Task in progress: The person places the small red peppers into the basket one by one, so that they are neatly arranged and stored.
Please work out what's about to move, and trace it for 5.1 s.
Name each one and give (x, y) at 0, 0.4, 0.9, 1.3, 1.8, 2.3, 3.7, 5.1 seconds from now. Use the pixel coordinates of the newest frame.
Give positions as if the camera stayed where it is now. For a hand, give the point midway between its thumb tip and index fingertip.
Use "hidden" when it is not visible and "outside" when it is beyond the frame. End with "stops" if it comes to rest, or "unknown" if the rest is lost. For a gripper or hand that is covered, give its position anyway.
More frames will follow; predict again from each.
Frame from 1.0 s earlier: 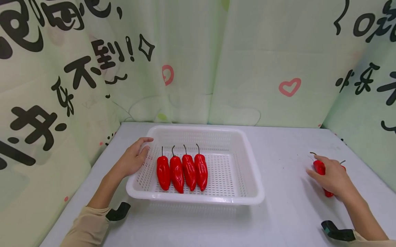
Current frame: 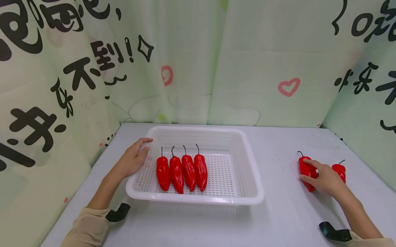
small red pepper: (308, 173) (306, 173) (303, 170) (299, 165) (293, 159) (284, 154) (260, 141) (237, 132)
right hand: (307, 170) (307, 170) (303, 166) (300, 162) (291, 156) (283, 151) (261, 140) (238, 132)

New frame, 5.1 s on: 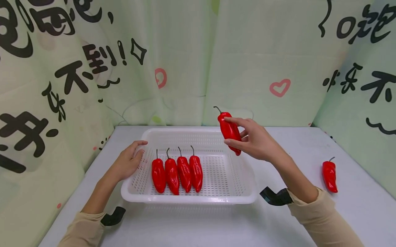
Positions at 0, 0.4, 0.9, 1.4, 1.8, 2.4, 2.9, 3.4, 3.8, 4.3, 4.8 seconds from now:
small red pepper: (230, 132) (224, 133) (215, 137) (212, 149) (209, 154) (210, 160) (207, 166) (204, 177) stops
right hand: (232, 132) (225, 132) (216, 136) (213, 149) (209, 154) (209, 159) (207, 164) (207, 167) (206, 155) (217, 144) (234, 146)

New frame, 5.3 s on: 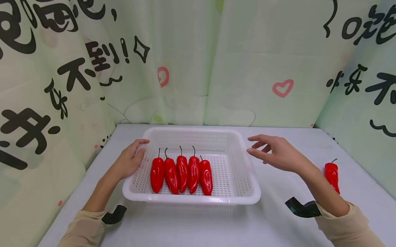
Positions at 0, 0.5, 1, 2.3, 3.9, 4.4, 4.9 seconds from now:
right hand: (252, 147) (266, 148) (284, 152) (315, 157) unknown

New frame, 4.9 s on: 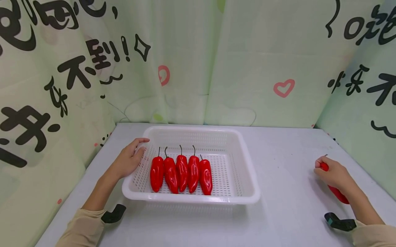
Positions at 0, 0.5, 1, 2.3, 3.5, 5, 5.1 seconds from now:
small red pepper: (332, 182) (324, 177) (315, 172) (286, 160) (260, 155) (226, 169) (225, 169)
right hand: (318, 167) (310, 162) (300, 157) (280, 147) (253, 143) (223, 159) (222, 160)

